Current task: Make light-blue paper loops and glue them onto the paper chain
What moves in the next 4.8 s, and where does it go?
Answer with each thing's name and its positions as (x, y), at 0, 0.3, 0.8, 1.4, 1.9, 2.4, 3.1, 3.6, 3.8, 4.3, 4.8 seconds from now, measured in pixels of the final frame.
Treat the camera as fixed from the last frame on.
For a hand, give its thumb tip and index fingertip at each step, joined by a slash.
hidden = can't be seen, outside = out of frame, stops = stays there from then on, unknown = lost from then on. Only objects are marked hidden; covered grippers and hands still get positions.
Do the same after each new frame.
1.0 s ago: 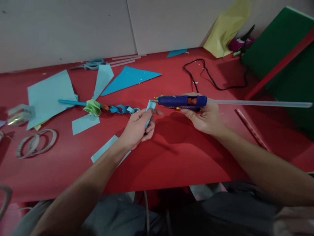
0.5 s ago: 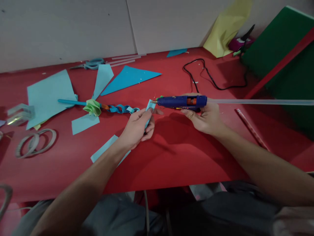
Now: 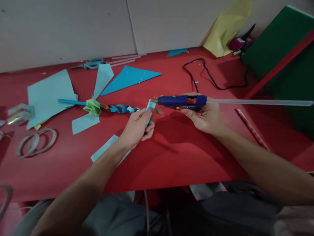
blue hot glue gun: (183, 101) (183, 101) (183, 101) (182, 102) (183, 101) (184, 101) (185, 100) (206, 91) (190, 98) (193, 98) (186, 93)
left hand: (155, 107)/(162, 114) (155, 108)/(162, 115) (155, 107)/(162, 114) (155, 107)/(162, 114) (155, 107)/(161, 113) (155, 107)/(162, 113) (154, 107)/(160, 115) (153, 106)/(158, 114) (151, 106)/(159, 114) (150, 109)/(158, 113) (150, 108)/(142, 113)
right hand: (180, 111)/(178, 99) (181, 110)/(178, 99) (181, 110)/(178, 102) (180, 112)/(178, 102) (181, 111)/(178, 103) (182, 111)/(178, 104) (183, 109)/(180, 102) (192, 103)/(190, 98) (186, 107)/(184, 99) (187, 108)/(185, 98) unknown

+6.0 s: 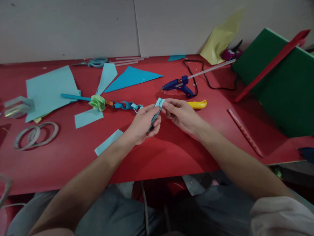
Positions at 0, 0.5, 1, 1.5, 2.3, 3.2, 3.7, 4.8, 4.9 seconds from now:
folded light-blue paper strip: (156, 111) (161, 107) (162, 105) (162, 106) (163, 104) (162, 117) (157, 113) (164, 118) (164, 118)
left hand: (160, 106)/(162, 112) (161, 106)/(158, 118) (165, 107)/(158, 122) (162, 110)/(159, 122) (168, 105)/(167, 111) (172, 105)/(164, 112) (161, 100)/(158, 106) (170, 109)/(167, 113) (170, 110)/(167, 114)
right hand: (161, 103)/(160, 107) (163, 102)/(164, 109) (163, 102)/(164, 108) (163, 103)/(162, 106) (164, 103)/(165, 107) (163, 106)/(164, 107) (172, 97)/(170, 102) (167, 107)/(173, 103) (167, 107)/(172, 106)

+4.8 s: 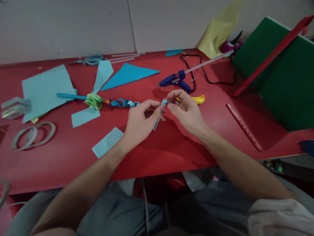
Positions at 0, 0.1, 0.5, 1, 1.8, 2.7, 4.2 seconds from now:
folded light-blue paper strip: (159, 115) (160, 115) (167, 105) (166, 104) (164, 115) (167, 128) (162, 119)
left hand: (166, 106)/(163, 110) (166, 107)/(163, 110) (171, 109)/(167, 115) (173, 111)/(166, 119) (168, 111)/(160, 110) (172, 133)/(159, 130) (165, 120)/(163, 119)
right hand: (162, 103)/(168, 99) (163, 103)/(168, 102) (170, 95)/(172, 100) (162, 102)/(170, 109) (160, 113)/(165, 117) (162, 130)/(166, 132) (163, 118)/(164, 120)

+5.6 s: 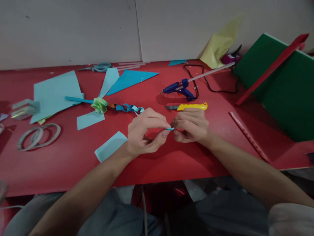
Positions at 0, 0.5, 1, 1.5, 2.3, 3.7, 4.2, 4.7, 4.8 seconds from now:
folded light-blue paper strip: (170, 129) (169, 127) (165, 119) (165, 109) (161, 104) (148, 130) (142, 121) (150, 118) (151, 117)
left hand: (172, 130)/(170, 129) (172, 129)/(169, 127) (165, 108)/(159, 111) (164, 112)/(161, 110) (154, 99)/(151, 100) (160, 115)/(153, 107) (148, 101)/(143, 100) (153, 99)/(146, 99) (154, 98)/(147, 98)
right hand: (172, 130)/(172, 130) (171, 129)/(173, 130) (166, 121)/(170, 125) (169, 112)/(168, 116) (166, 110)/(169, 110) (206, 75)/(207, 92) (174, 106)/(164, 101) (156, 101)/(163, 109) (152, 111)/(157, 117)

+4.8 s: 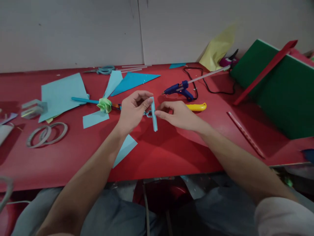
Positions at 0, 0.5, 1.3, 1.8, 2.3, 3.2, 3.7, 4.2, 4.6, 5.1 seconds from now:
blue hot glue gun: (178, 88) (178, 88) (178, 88) (178, 88) (184, 80) (176, 94) stops
folded light-blue paper strip: (154, 115) (159, 112) (160, 111) (156, 108) (153, 105) (150, 105) (151, 105) (152, 105) (152, 105) (149, 104)
left hand: (157, 97)/(151, 97) (158, 97)/(154, 101) (164, 107)/(158, 109) (157, 109)/(157, 112) (154, 106)/(155, 109) (151, 104)/(153, 108) stops
right hand: (155, 109)/(160, 115) (157, 111)/(159, 116) (162, 105)/(163, 105) (184, 89)/(190, 89) (180, 89)/(178, 87) (174, 101)/(173, 99) stops

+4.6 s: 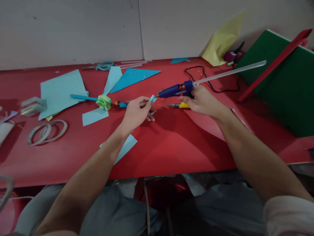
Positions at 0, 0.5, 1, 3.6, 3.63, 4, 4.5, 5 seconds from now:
blue hot glue gun: (177, 90) (177, 90) (181, 86) (182, 80) (181, 82) (177, 87) stops
folded light-blue paper strip: (152, 102) (149, 101) (149, 101) (149, 101) (149, 100) (150, 100) (158, 102) (161, 104)
left hand: (152, 101)/(154, 104) (152, 100)/(152, 104) (148, 102)/(151, 104) (151, 98)/(151, 103) (150, 98)/(151, 103) (151, 98)/(152, 103) (156, 102)/(160, 108) (161, 103)/(162, 112)
right hand: (177, 97)/(174, 96) (175, 98)/(174, 97) (178, 95)/(176, 95) (179, 88)/(181, 81) (179, 88)/(181, 81) (181, 95)/(188, 92) (160, 103)/(158, 100) (160, 101)/(162, 104)

